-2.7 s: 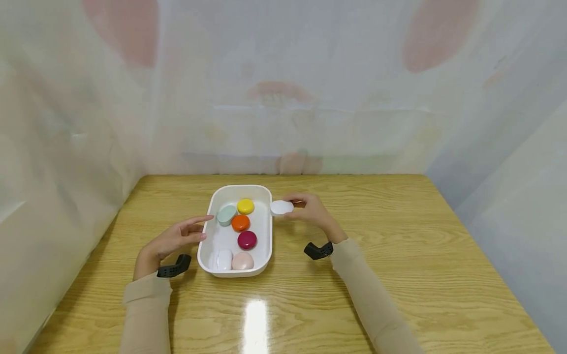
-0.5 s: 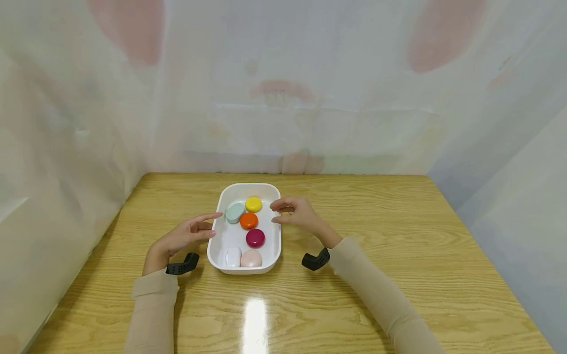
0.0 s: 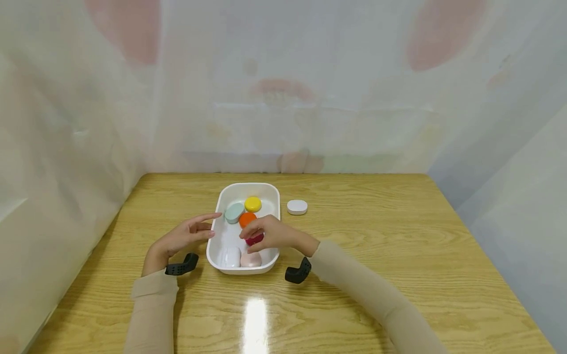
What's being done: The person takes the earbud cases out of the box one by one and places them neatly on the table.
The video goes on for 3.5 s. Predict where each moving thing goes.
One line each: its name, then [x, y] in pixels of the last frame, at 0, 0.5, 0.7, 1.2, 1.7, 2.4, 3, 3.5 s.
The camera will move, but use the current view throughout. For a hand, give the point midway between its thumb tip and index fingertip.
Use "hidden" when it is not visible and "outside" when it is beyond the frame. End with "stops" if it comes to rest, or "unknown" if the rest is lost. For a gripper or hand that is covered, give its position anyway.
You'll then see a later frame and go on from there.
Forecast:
white rectangular earbud case: [231, 258] [231, 258] [232, 258] [231, 257] [231, 257] [240, 241] [270, 219] [291, 209]
right hand: [242, 246] [228, 259] [228, 261] [229, 258] [229, 259] [242, 242] [273, 221] [294, 210]

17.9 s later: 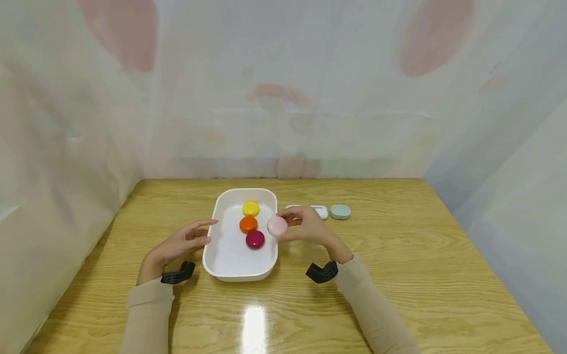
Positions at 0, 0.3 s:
pale pink round earbud case: [277, 226] [289, 221]
right hand: [276, 228] [288, 223]

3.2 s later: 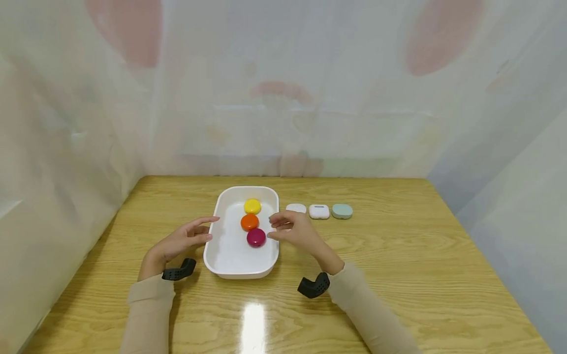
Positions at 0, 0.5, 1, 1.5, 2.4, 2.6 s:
magenta round earbud case: [256, 237] [256, 237] [254, 237] [254, 237] [257, 228] [268, 224]
right hand: [267, 229] [246, 236] [250, 238] [254, 242] [253, 231] [264, 227]

